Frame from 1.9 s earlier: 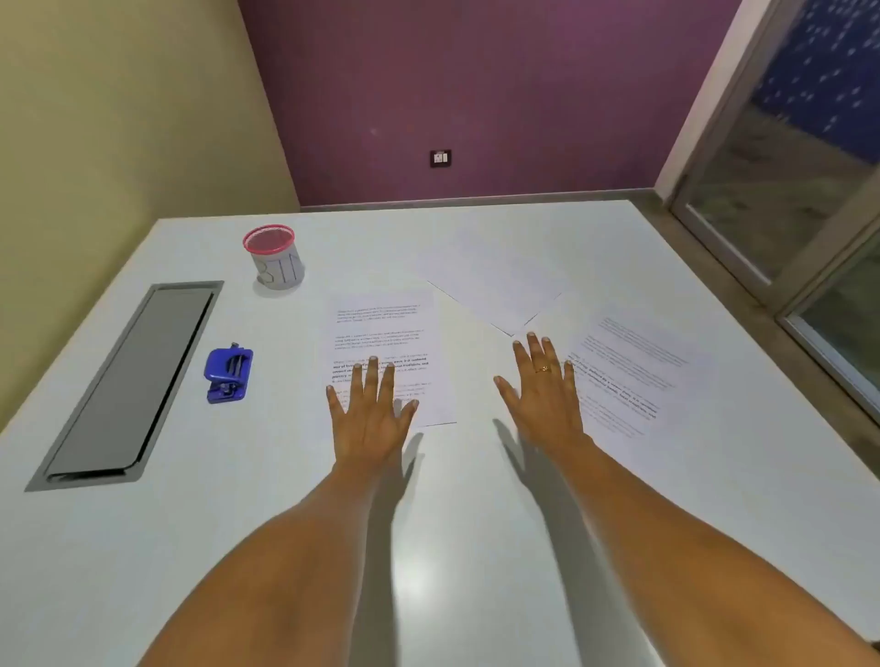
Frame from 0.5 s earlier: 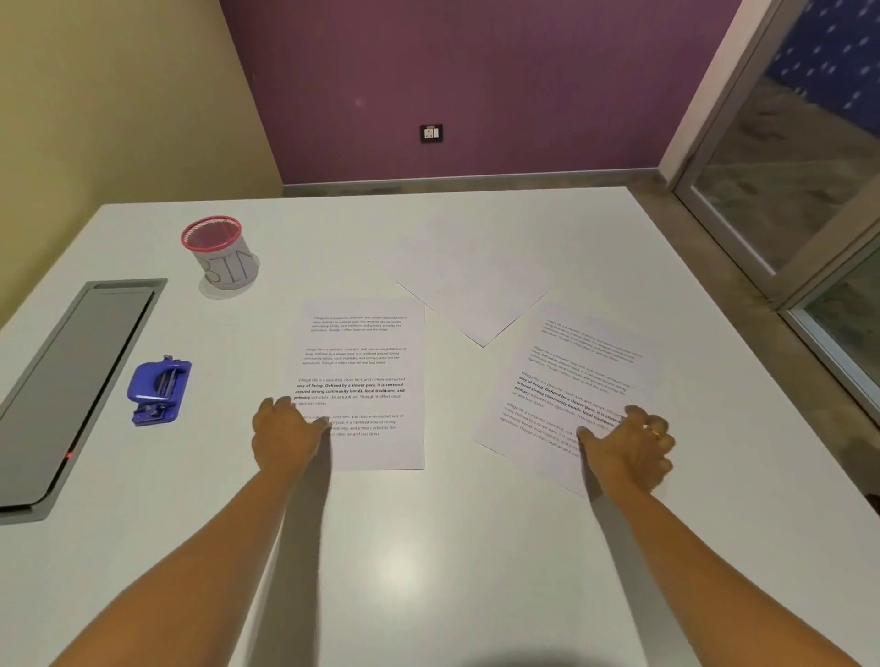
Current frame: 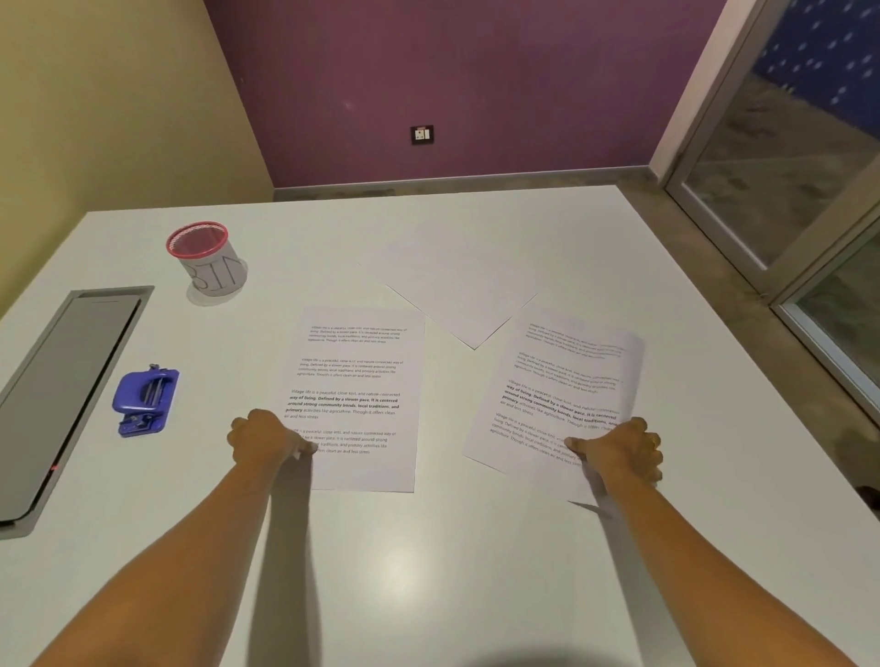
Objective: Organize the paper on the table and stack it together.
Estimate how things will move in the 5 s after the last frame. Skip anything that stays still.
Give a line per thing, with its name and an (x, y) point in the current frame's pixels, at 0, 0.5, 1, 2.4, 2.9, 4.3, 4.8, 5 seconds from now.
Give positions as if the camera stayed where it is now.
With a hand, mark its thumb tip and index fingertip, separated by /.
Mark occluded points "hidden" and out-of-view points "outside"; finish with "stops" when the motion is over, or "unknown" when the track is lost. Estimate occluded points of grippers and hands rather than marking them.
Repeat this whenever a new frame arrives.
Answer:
printed paper sheet: (352, 395) (365, 401) (383, 400) hidden hidden hidden hidden hidden
printed paper sheet: (560, 402) (559, 398) (538, 336) (344, 376) (347, 376) (387, 405) (401, 459) (339, 416)
printed paper sheet: (455, 279) (455, 279) (455, 279) (455, 279) (521, 321) (436, 293) (422, 342) (425, 387)
left hand: (321, 450)/(275, 445) (315, 451)/(288, 440) (319, 437)/(322, 441) (303, 441)/(299, 424) (311, 440)/(306, 423) (344, 450)/(347, 434) (339, 440)/(355, 438) (339, 430)/(356, 442)
right hand: (562, 442)/(625, 436) (587, 443)/(616, 418) (566, 368)/(590, 330) (454, 365)/(469, 332) (493, 393)/(510, 403) (495, 345)/(471, 319) (495, 374)/(497, 350) (496, 423)/(499, 398)

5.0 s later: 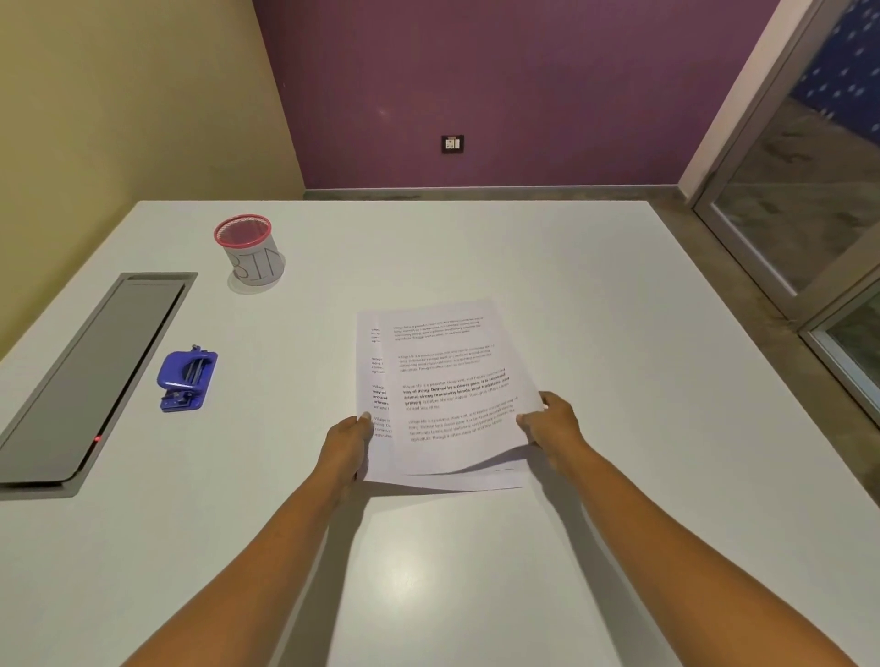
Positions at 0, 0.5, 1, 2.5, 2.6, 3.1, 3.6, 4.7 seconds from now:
printed paper sheet: (451, 385) (438, 378) (461, 326) (473, 308) (474, 306) (467, 301) (466, 305) (467, 322)
left hand: (369, 419)/(384, 432) (383, 423)/(374, 393) (395, 399)/(394, 358) (412, 304)/(415, 286) (411, 301)/(412, 281) (407, 305)/(412, 289) (406, 319)/(411, 303) (413, 343)/(415, 324)
right hand: (521, 424)/(524, 400) (509, 418)/(528, 400) (527, 350)/(515, 359) (511, 319)/(517, 302) (513, 316)/(521, 298) (505, 313)/(518, 296) (506, 317)/(514, 303) (504, 342)/(512, 322)

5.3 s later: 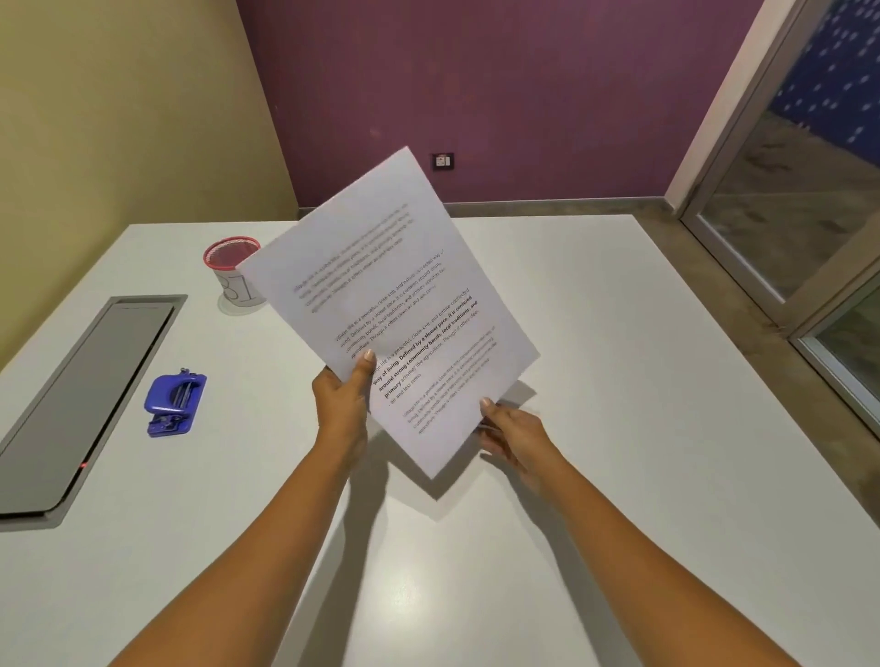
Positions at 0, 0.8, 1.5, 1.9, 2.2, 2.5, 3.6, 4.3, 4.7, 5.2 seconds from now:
printed paper sheet: (396, 311) (441, 347) (439, 351) (437, 356) (436, 361) (439, 363) (428, 357) (455, 327) (439, 326) (443, 334)
left hand: (370, 349)/(370, 336) (346, 373)/(343, 350) (338, 363)/(338, 345) (339, 365)/(343, 352) (345, 377)/(347, 361) (346, 375)/(348, 359) (351, 363)/(356, 355) (373, 378)/(372, 350) (377, 348)/(377, 328) (382, 356)/(384, 335)
right hand: (478, 402)/(474, 414) (541, 360)/(540, 348) (536, 363)/(538, 352) (531, 369)/(532, 357) (532, 379)/(532, 362) (536, 376)/(537, 361) (494, 408)/(497, 428) (514, 355)/(511, 340) (510, 346)/(504, 328) (510, 355)/(508, 339)

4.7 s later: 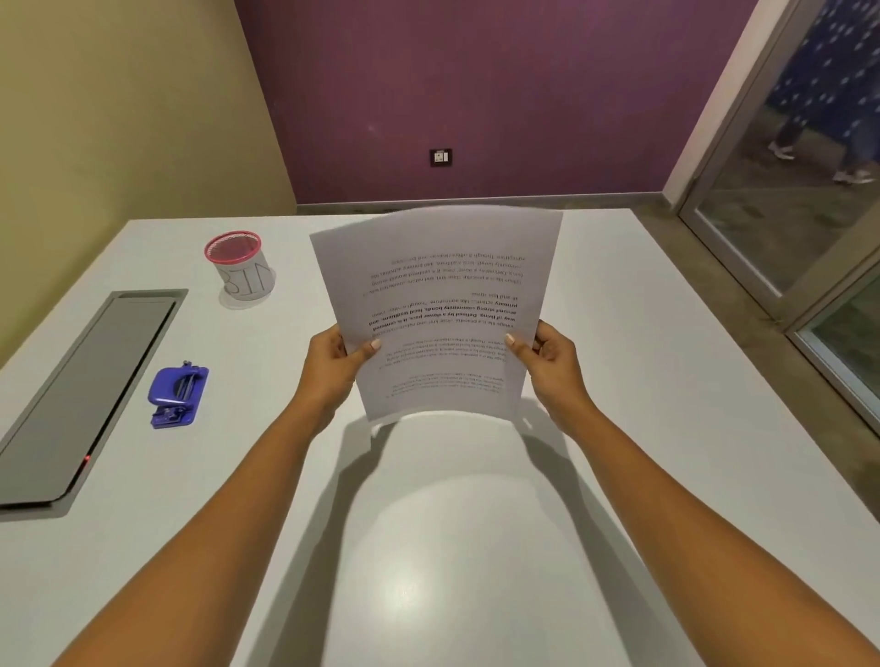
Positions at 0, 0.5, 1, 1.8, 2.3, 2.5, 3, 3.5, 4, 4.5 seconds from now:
printed paper sheet: (440, 316) (444, 324) (442, 331) (420, 330) (412, 315) (434, 320) (436, 330) (435, 347) (439, 350) (440, 352)
left hand: (378, 338)/(378, 318) (384, 346)/(386, 325) (383, 353)/(388, 334) (374, 330)/(370, 351) (371, 363)/(362, 354) (336, 360)/(320, 349) (340, 356)/(341, 337) (346, 364)/(350, 349) (343, 364)/(351, 352) (347, 356)/(353, 349)
right hand: (509, 336)/(503, 318) (510, 345)/(507, 329) (505, 352)/(507, 332) (490, 407)/(503, 422) (497, 378)/(498, 361) (524, 369)/(523, 354) (535, 346)/(534, 332) (529, 356)/(531, 342) (532, 354)/(533, 342) (544, 364)/(560, 353)

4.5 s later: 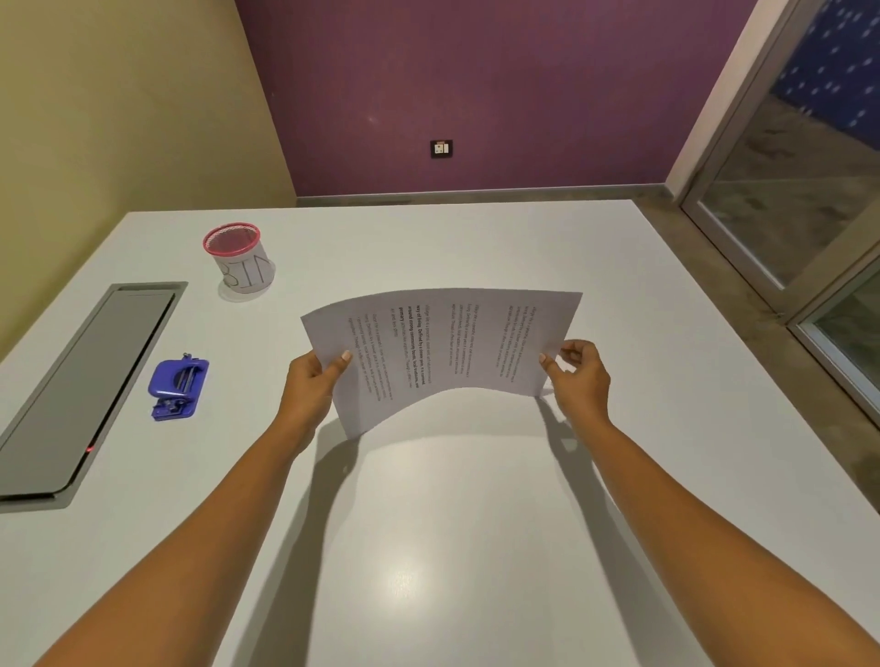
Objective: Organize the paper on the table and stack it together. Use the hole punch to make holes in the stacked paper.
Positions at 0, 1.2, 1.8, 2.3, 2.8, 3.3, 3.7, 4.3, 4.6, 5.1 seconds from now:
printed paper sheet: (440, 344) (393, 360) (386, 367) (389, 372) (390, 372) (426, 376) (459, 357) (466, 345) stops
blue hole punch: (177, 386) (177, 386) (170, 383) (175, 386) (175, 386) (251, 391) (310, 382) (336, 364) (337, 357) (340, 354)
left hand: (346, 348)/(353, 341) (302, 410)/(290, 403) (164, 371)/(168, 365) (167, 374)/(155, 388) (180, 371)/(160, 385) (242, 383)/(234, 389) (299, 380)/(303, 383) (327, 367)/(332, 362) (329, 361)/(327, 350) (331, 361)/(330, 343)
right hand: (544, 355)/(561, 344) (458, 376)/(454, 366) (443, 372)/(440, 360) (442, 373)/(441, 362) (445, 372)/(442, 362) (485, 381)/(483, 369) (523, 370)/(517, 356) (533, 351)/(525, 336) (535, 350)/(526, 336) (536, 343)/(528, 331)

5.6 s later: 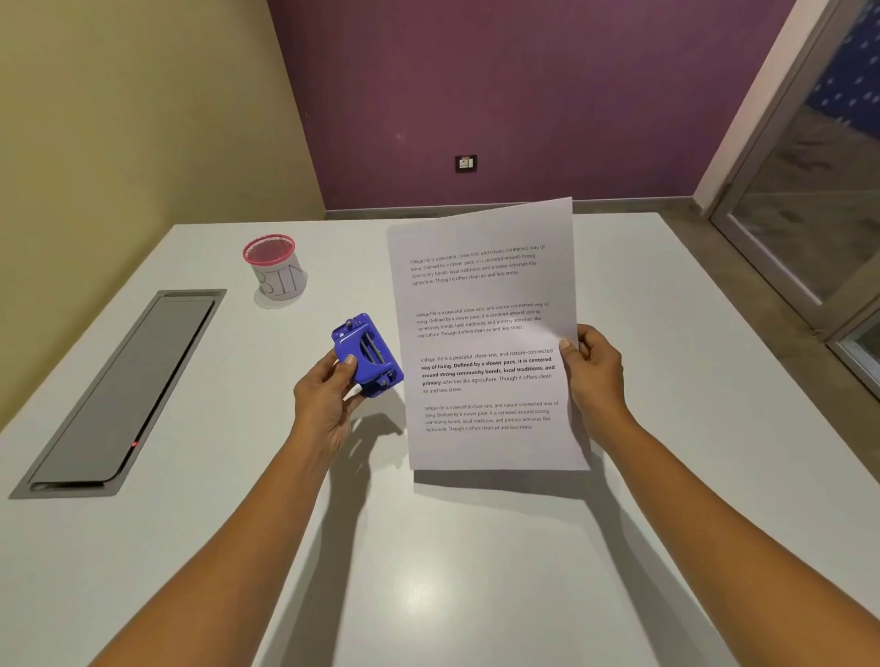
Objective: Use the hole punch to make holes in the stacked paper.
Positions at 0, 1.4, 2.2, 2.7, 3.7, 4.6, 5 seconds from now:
printed paper sheet: (487, 341) (471, 346) (463, 381) (461, 388) (457, 397) stops
blue hole punch: (366, 355) (382, 347) (393, 367) (395, 370) (393, 374) stops
left hand: (355, 361)/(353, 342) (372, 353)/(364, 329) (388, 360)/(386, 357) (392, 357)/(391, 355) (381, 362)/(381, 361) (386, 326)/(374, 324) (387, 330)/(379, 330)
right hand: (566, 340)/(558, 328) (541, 346)/(533, 330) (522, 379)/(514, 369) (520, 384)/(511, 374) (505, 376)/(517, 362) (455, 357)/(467, 332) (460, 359)/(465, 337)

